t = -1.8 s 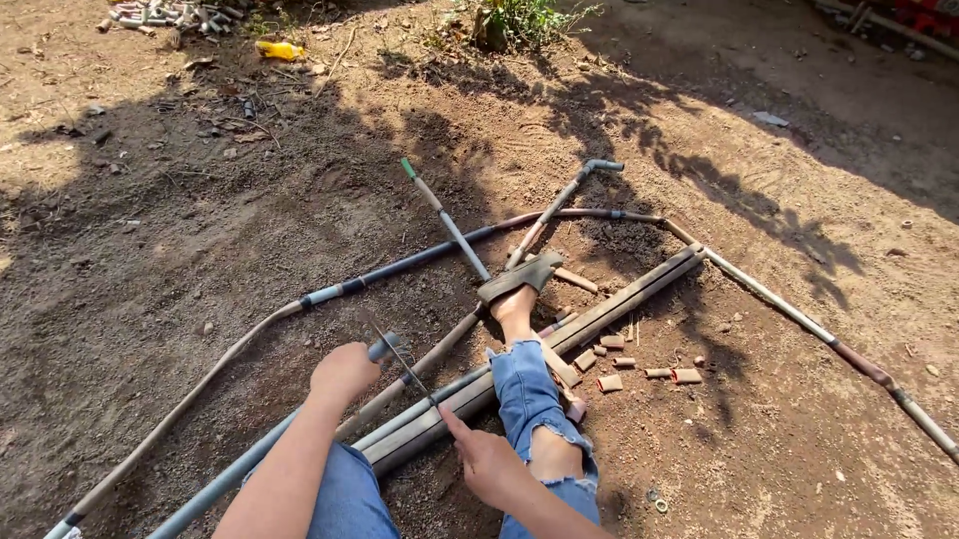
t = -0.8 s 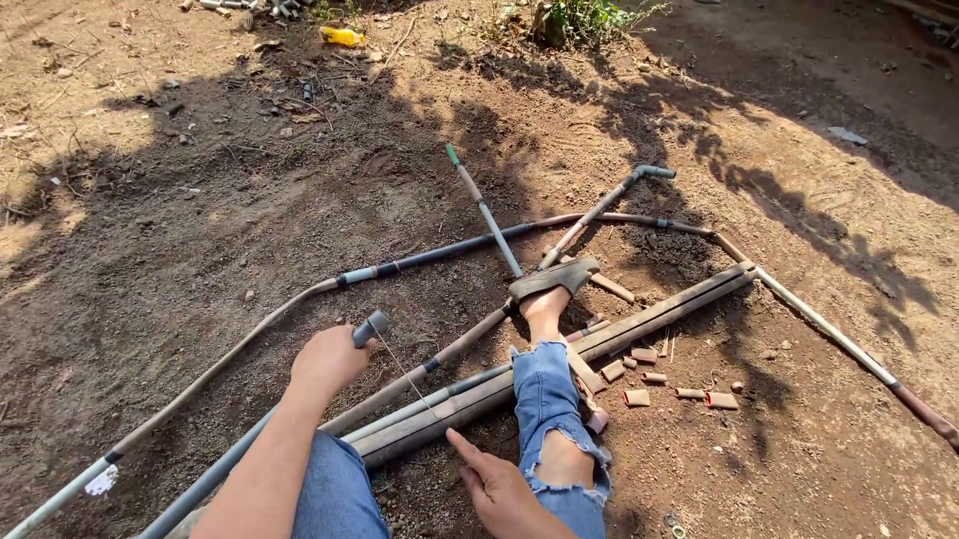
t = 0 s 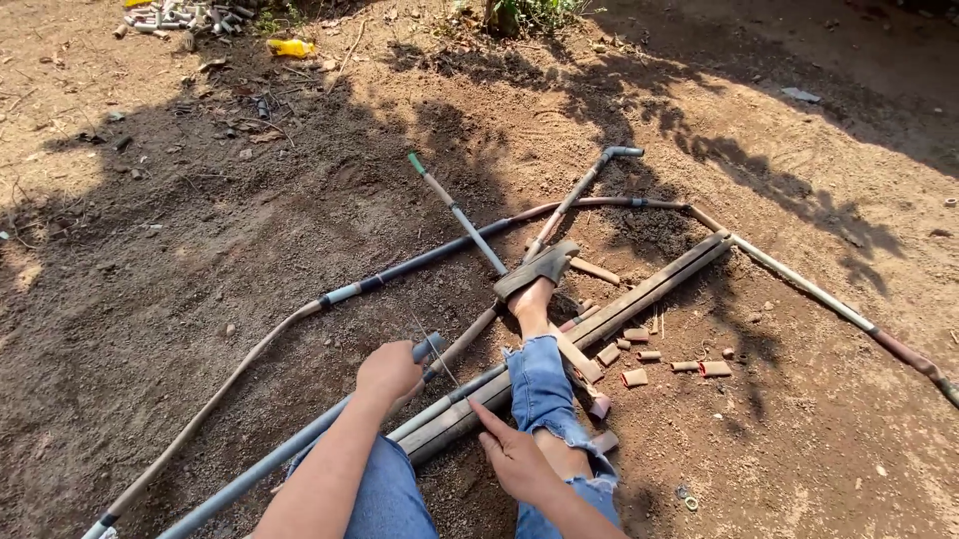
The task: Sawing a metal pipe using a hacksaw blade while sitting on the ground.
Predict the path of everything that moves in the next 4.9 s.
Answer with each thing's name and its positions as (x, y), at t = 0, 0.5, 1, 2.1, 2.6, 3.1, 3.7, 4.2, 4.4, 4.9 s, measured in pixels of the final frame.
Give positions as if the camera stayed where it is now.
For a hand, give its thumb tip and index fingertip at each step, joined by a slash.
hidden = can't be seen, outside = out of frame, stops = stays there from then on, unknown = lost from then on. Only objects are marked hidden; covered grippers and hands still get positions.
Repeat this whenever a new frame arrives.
blue-gray pipe: (279, 454) (270, 452) (251, 475) (228, 488) (233, 486) (227, 490) (218, 498) (218, 490) (225, 501) (228, 504)
hacksaw blade: (442, 361) (405, 359) (397, 377) (389, 348) (384, 349) (383, 358) (383, 375) (388, 361) (394, 381) (392, 386)
left hand: (414, 367)/(414, 370) (380, 367)/(379, 372) (366, 367)/(356, 384) (392, 389)/(377, 394) (380, 388)/(373, 394) (368, 377)/(359, 387) (355, 389)/(357, 391) (374, 395)/(369, 394) (363, 376)/(356, 388) (358, 387)/(358, 393)
right hand: (486, 441)/(471, 403) (458, 439)/(437, 400) (458, 460)/(434, 414) (450, 442)/(429, 404) (444, 440)/(425, 404) (444, 448)/(426, 411) (445, 457)/(425, 424) (448, 452)/(431, 414) (448, 462)/(430, 425) (451, 467)/(430, 430)

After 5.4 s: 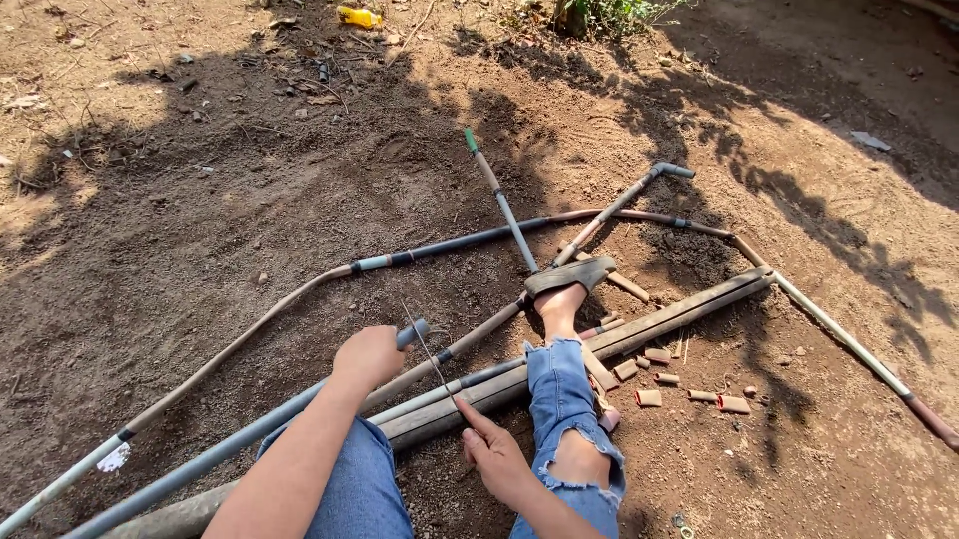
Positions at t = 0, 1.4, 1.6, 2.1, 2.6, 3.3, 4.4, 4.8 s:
hacksaw blade: (426, 349) (416, 318) (406, 336) (406, 333) (410, 321) (411, 356) (420, 323) (416, 323)
left hand: (400, 353)/(395, 360) (411, 359)/(401, 362) (387, 344)/(378, 354) (389, 364)/(389, 367) (400, 360)/(394, 365) (384, 349)/(374, 359) (407, 358)/(399, 362) (400, 361)/(397, 363)
right hand: (468, 437)/(456, 400) (457, 417)/(447, 379) (463, 450)/(446, 399) (458, 435)/(444, 388) (457, 422)/(446, 375) (461, 456)/(445, 402) (464, 431)/(455, 380) (460, 428)/(451, 380)

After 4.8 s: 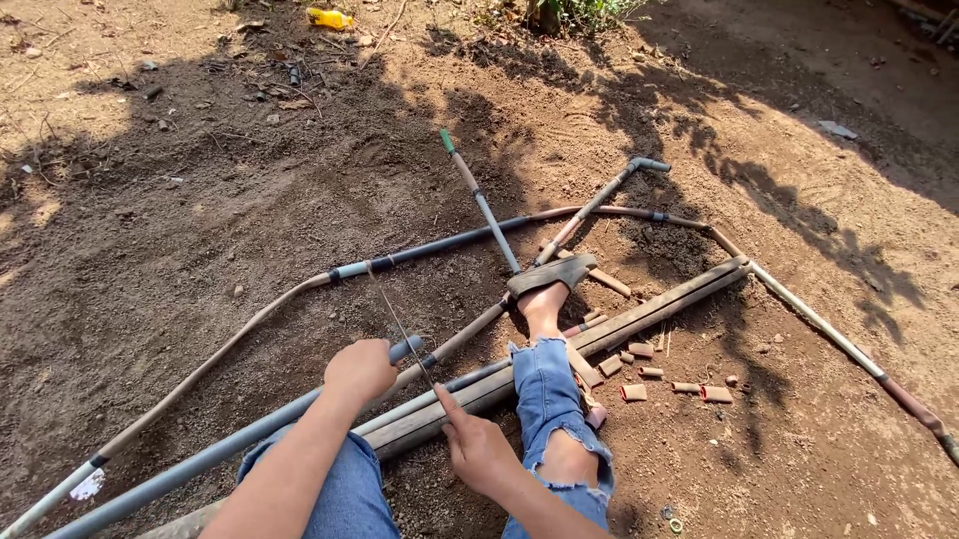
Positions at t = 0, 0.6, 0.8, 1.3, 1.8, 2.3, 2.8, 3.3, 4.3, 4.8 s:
hacksaw blade: (402, 328) (396, 343) (394, 341) (403, 332) (403, 333) (397, 339) (399, 356) (396, 357) (397, 323) (396, 331)
left hand: (388, 367)/(385, 370) (378, 356)/(367, 365) (375, 353)/(366, 363) (394, 374)/(386, 375) (394, 368)/(386, 374) (388, 369)/(378, 375) (376, 355)/(368, 367) (372, 357)/(362, 368) (389, 365)/(382, 368) (386, 370)/(382, 375)
right hand: (450, 431)/(439, 384) (452, 452)/(437, 399) (452, 447)/(437, 396) (450, 437)/(436, 387) (450, 432)/(437, 384) (448, 444)/(434, 391) (449, 457)/(435, 402) (449, 460)/(435, 407) (445, 430)/(433, 379) (444, 433)/(433, 382)

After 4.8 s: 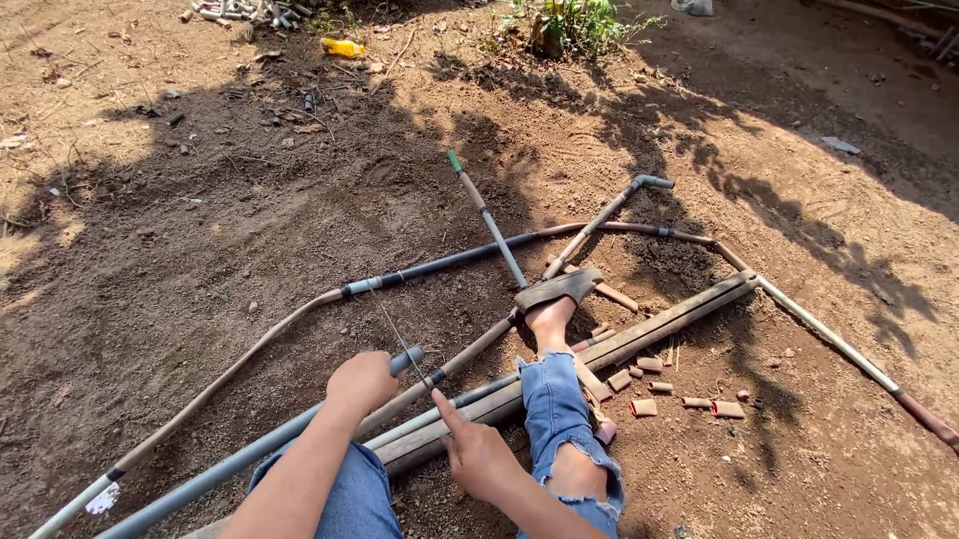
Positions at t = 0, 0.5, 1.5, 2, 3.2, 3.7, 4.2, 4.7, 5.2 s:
hacksaw blade: (402, 341) (405, 338) (397, 351) (410, 364) (400, 354) (398, 352) (396, 348) (408, 341) (405, 342)
right hand: (449, 443)/(438, 392) (455, 443)/(441, 393) (453, 460)/(440, 407) (456, 462)/(444, 408) (455, 464)/(441, 408) (455, 461)/(442, 406) (453, 457)/(438, 404) (458, 449)/(445, 397) (451, 446)/(442, 392)

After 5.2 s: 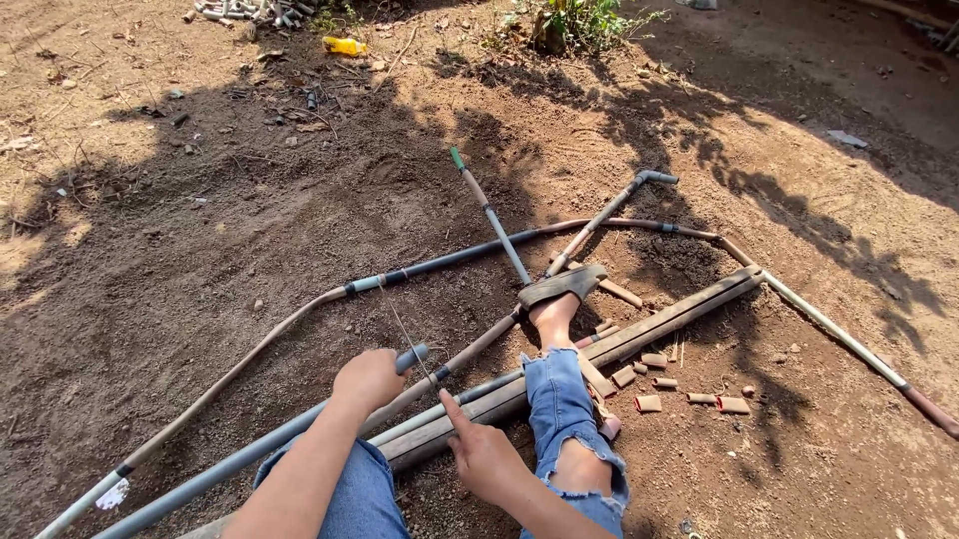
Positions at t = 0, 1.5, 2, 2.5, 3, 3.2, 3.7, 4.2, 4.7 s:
hacksaw blade: (409, 340) (405, 356) (411, 360) (411, 339) (406, 356) (412, 370) (415, 366) (402, 343) (404, 369)
left hand: (398, 379)/(396, 381) (388, 367)/(378, 377) (391, 373)/(387, 383) (399, 380)/(397, 381) (384, 368)/(380, 376) (381, 366)/(376, 375) (385, 373)/(382, 377) (386, 374)/(382, 377) (376, 368)/(368, 377)
right hand: (455, 443)/(446, 390) (456, 466)/(446, 408) (460, 463)/(449, 406) (463, 444)/(447, 394) (460, 459)/(448, 404) (471, 462)/(449, 412) (472, 454)/(452, 406) (460, 443)/(441, 398) (458, 461)/(440, 414)

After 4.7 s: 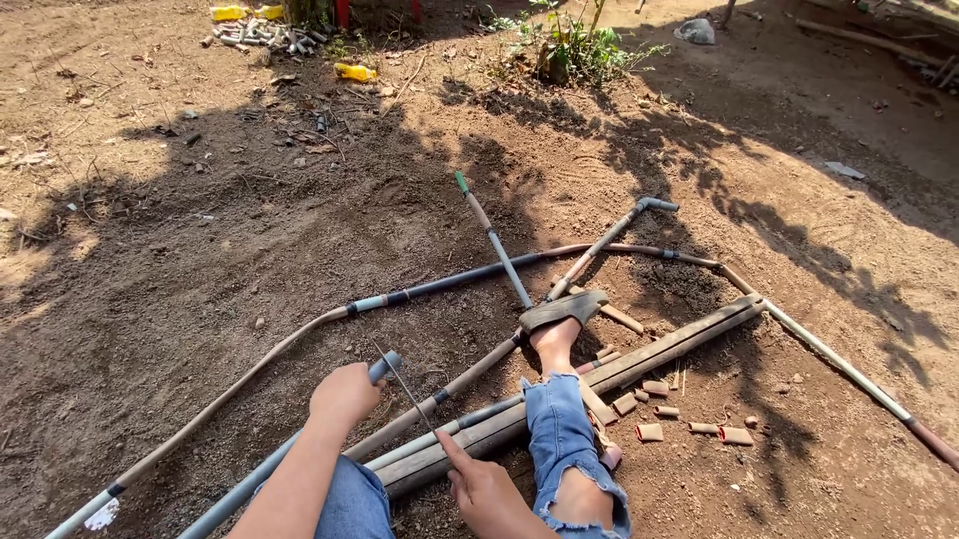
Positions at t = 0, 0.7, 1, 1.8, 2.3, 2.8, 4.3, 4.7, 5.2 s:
hacksaw blade: (405, 386) (411, 364) (406, 368) (402, 361) (406, 363) (404, 363) (411, 357) (409, 357) (409, 385)
left hand: (376, 385)/(368, 394) (402, 398)/(393, 402) (394, 403)/(387, 406) (374, 401)/(380, 398) (392, 402)/(387, 403) (391, 399)/(386, 399) (402, 403)/(395, 405) (398, 399)/(394, 401) (379, 386)/(373, 400)
right hand: (457, 481)/(440, 432) (460, 468)/(447, 418) (458, 472)/(444, 424) (454, 466)/(440, 417) (457, 469)/(444, 417) (455, 469)/(442, 417) (456, 464)/(447, 413) (458, 462)/(445, 411) (460, 482)/(446, 429)

